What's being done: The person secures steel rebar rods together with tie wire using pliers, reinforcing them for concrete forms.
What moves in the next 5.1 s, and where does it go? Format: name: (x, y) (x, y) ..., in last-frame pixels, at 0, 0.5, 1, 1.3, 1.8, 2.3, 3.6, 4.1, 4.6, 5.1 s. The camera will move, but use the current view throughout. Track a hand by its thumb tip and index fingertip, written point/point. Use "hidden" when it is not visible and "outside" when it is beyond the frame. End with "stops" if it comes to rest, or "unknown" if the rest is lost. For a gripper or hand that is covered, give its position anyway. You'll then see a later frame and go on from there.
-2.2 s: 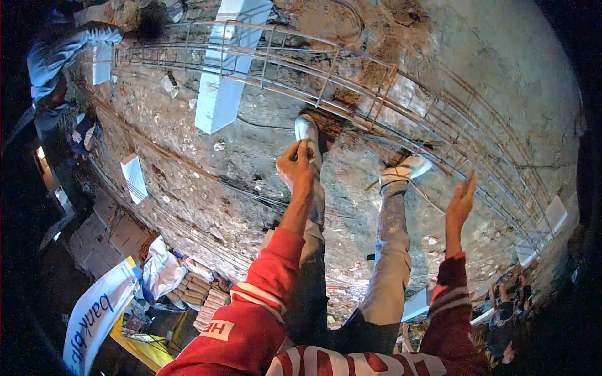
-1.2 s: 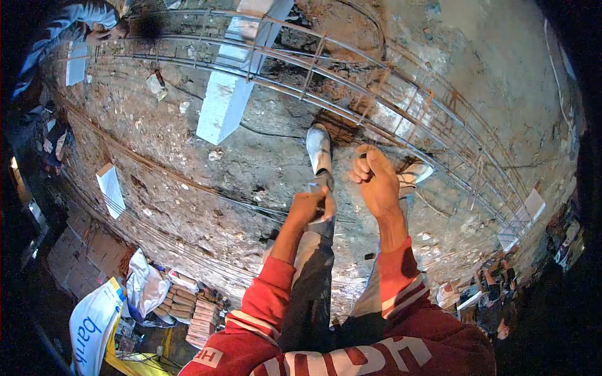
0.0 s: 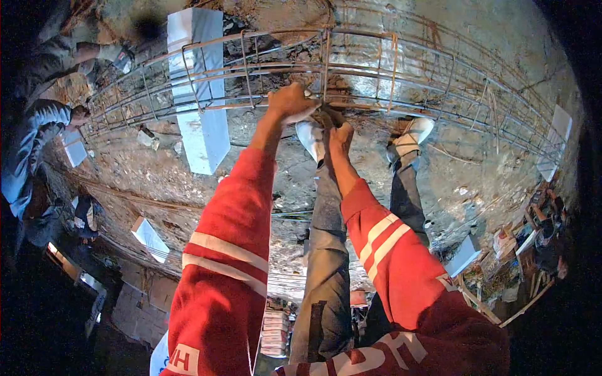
piece of tie wire: (318, 105) (318, 106) (324, 107) (325, 114) (325, 105) (328, 102) (323, 114) (326, 116) (320, 111) (319, 110)
left hand: (313, 103)/(307, 94) (317, 97)/(312, 91) (334, 108)/(322, 105) (319, 107)/(313, 103) (321, 113)/(319, 106) (327, 103)/(321, 103) (323, 111)/(321, 118) (317, 119)/(324, 123) (317, 115)/(322, 121) (304, 111)/(316, 113)
right hand: (323, 114)/(324, 112) (326, 114)/(324, 111) (325, 113)/(316, 116) (332, 115)/(331, 121) (333, 92)/(336, 87) (337, 96)/(340, 89) (319, 139)/(323, 134) (352, 115)/(349, 116) (382, 154)/(384, 150) (489, 125)/(497, 110)

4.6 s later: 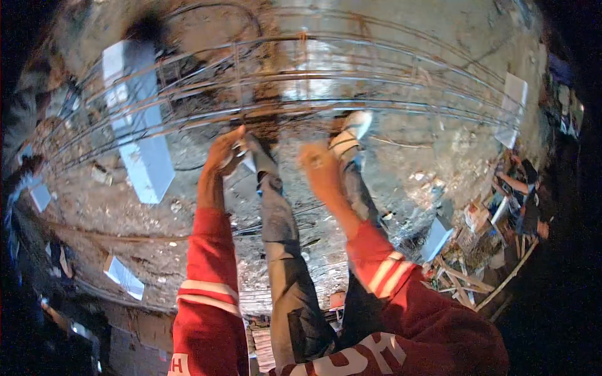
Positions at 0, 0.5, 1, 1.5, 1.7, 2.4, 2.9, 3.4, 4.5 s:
metal pliers: (424, 83) (428, 80) (396, 152) (274, 150) (267, 151) (261, 170) (260, 155) (264, 145) (267, 171)
piece of tie wire: (243, 124) (242, 123) (243, 128) (254, 127) (250, 127) (255, 131) (249, 127) (253, 127) (257, 122)
left hand: (239, 128)/(246, 133) (227, 127)/(240, 126) (243, 131)/(242, 135) (246, 134)/(245, 142) (244, 135)/(245, 144) (262, 132)/(257, 132) (253, 135)/(246, 133) (258, 135)/(245, 131) (263, 125)/(263, 129)
right hand: (309, 155)/(311, 151) (428, 103)/(435, 86) (404, 166)/(400, 153) (279, 162)/(271, 141) (278, 164)/(273, 146) (256, 178)/(250, 182) (259, 177)/(272, 154) (260, 150)/(262, 142) (258, 185)/(266, 178)

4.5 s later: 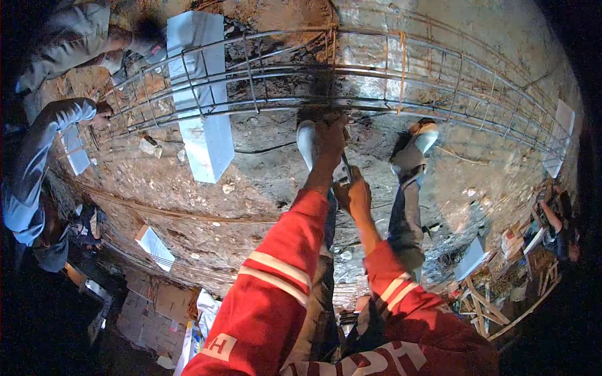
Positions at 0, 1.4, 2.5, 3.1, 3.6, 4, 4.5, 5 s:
metal pliers: (344, 167) (341, 168) (343, 163) (342, 183) (344, 159) (364, 170) (475, 148) (504, 108)
piece of tie wire: (339, 115) (340, 120) (336, 116) (334, 121) (332, 115) (330, 106) stops
left hand: (345, 119)/(343, 123) (351, 121)/(352, 132) (347, 123)/(342, 128) (344, 128)/(332, 132) (326, 132)/(321, 130) (351, 131)/(354, 128) (383, 147)/(382, 147) (391, 102)/(383, 102)
right hand: (332, 180)/(340, 174) (326, 188)/(328, 187) (334, 164)/(337, 167) (332, 180)/(325, 179) (342, 175)/(336, 179) (370, 195)/(371, 188) (473, 171)/(478, 166) (456, 155)/(456, 148)

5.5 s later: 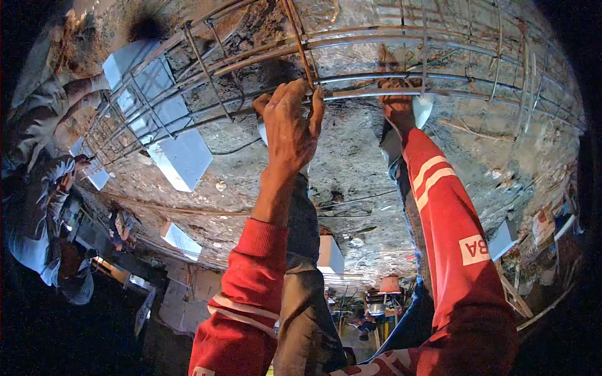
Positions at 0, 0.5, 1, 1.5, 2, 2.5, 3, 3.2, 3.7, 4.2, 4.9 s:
piece of tie wire: (388, 80) (343, 113) (322, 100) (322, 107) (317, 93) (319, 94) (329, 89) (333, 93) (324, 88) stops
left hand: (323, 93)/(310, 93) (297, 93)/(292, 75) (311, 77)/(306, 74) (303, 98)/(293, 98) (309, 112)/(305, 102) (318, 110)/(308, 102) (321, 113)/(312, 101) (317, 105)/(308, 100) (308, 97)/(311, 90) (315, 120)/(305, 98) (320, 115)/(300, 108)
right hand: (382, 99)/(384, 88) (354, 118)/(345, 117) (325, 114)/(327, 111) (341, 127)/(339, 127) (325, 81)/(330, 79) (337, 80)/(343, 63) (340, 100)/(338, 81) (346, 99)/(345, 93) (315, 110)/(326, 107) (327, 100)/(330, 96) (334, 101)/(332, 94)

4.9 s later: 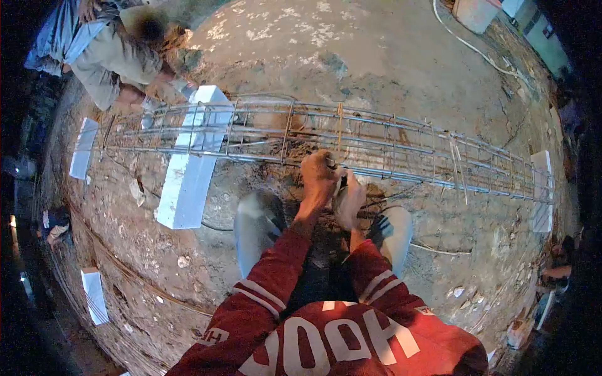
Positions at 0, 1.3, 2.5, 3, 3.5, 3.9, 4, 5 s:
metal pliers: (455, 155) (454, 156) (359, 186) (353, 186) (349, 187) (332, 191) (332, 194) (349, 197)
left hand: (341, 168)/(331, 161) (347, 152)/(339, 154) (352, 144)/(348, 148) (353, 145)/(350, 147) (340, 148)/(344, 150) (339, 158)/(338, 156) (338, 159)/(337, 157) (349, 152)/(343, 151)
right hand: (345, 173)/(342, 175) (445, 168)/(457, 161) (357, 208)/(361, 188) (348, 209)/(361, 194) (353, 200)/(357, 201) (331, 207)/(336, 205) (332, 208)/(338, 205) (342, 223)/(354, 211)

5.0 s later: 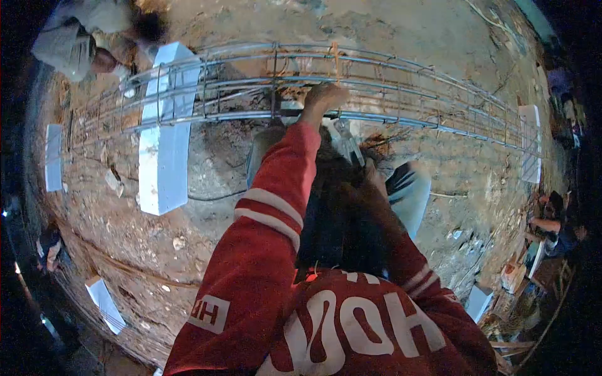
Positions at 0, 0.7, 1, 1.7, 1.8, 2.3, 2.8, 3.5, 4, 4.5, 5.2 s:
metal pliers: (350, 146) (351, 151) (354, 145) (351, 148) (359, 147) (344, 149) (340, 148) (343, 148) (343, 145) (371, 181) (436, 144)
right hand: (350, 177)/(360, 162) (343, 182)/(333, 178) (362, 179)/(371, 168) (355, 182)/(360, 173) (366, 181)/(375, 170) (339, 192)/(340, 184) (337, 186)/(331, 173) (345, 174)/(334, 166) (337, 171)/(335, 167) (372, 177)/(367, 169) (449, 154)/(445, 147)

